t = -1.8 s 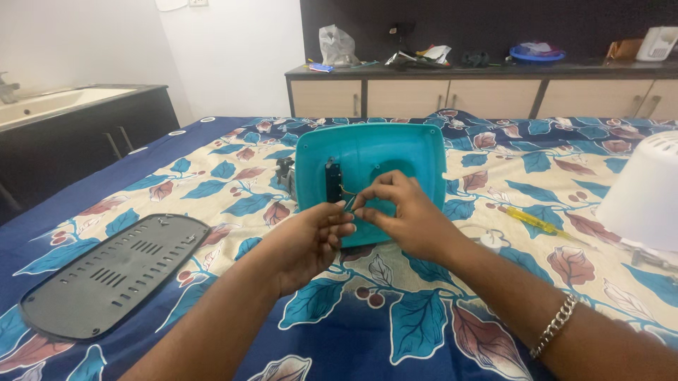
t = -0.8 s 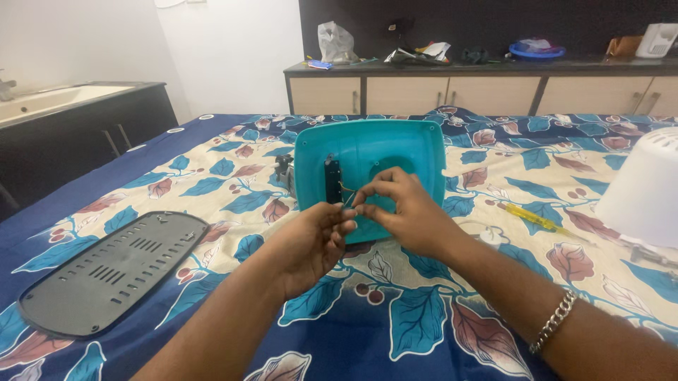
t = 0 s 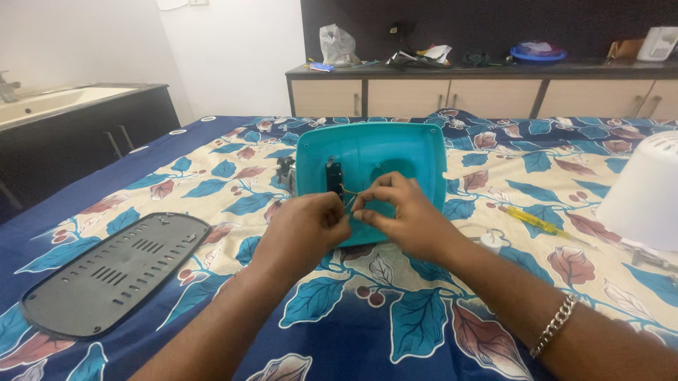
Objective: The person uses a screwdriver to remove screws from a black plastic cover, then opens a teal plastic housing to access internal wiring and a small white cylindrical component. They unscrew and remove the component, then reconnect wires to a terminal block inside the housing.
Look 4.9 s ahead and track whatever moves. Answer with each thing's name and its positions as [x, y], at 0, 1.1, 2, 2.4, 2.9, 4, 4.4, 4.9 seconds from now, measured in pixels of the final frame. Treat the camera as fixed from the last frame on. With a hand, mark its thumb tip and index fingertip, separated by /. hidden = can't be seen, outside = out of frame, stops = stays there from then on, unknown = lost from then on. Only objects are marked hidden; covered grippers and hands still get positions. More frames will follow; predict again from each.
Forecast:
left hand: [343, 223]/[337, 222] [348, 215]/[341, 223] [346, 210]/[351, 222] [345, 215]/[337, 222] [343, 213]/[346, 221] [345, 212]/[351, 222] [348, 221]/[338, 222] [342, 208]/[352, 221]

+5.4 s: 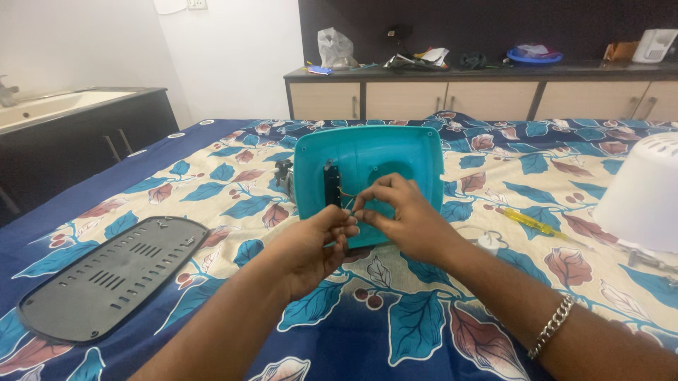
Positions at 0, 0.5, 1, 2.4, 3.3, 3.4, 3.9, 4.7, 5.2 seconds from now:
left hand: [346, 213]/[352, 222] [343, 212]/[338, 224] [346, 212]/[356, 224] [348, 217]/[336, 222] [350, 220]/[349, 227] [347, 225]/[339, 223] [332, 205]/[351, 223] [346, 226]/[339, 224] [344, 212]/[359, 227]

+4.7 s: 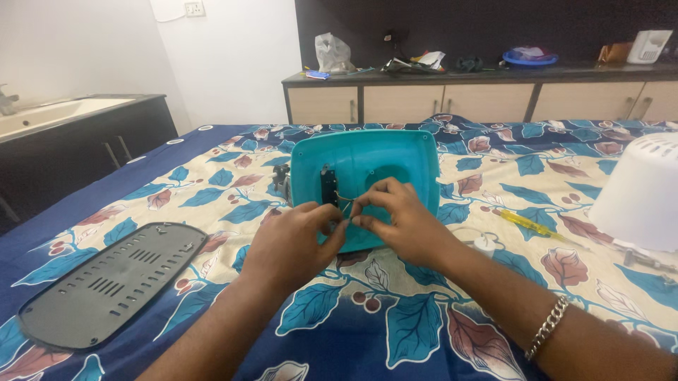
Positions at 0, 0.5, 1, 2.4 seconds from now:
left hand: [342, 228]/[335, 226] [339, 215]/[354, 228] [338, 227]/[337, 227] [333, 208]/[344, 233]

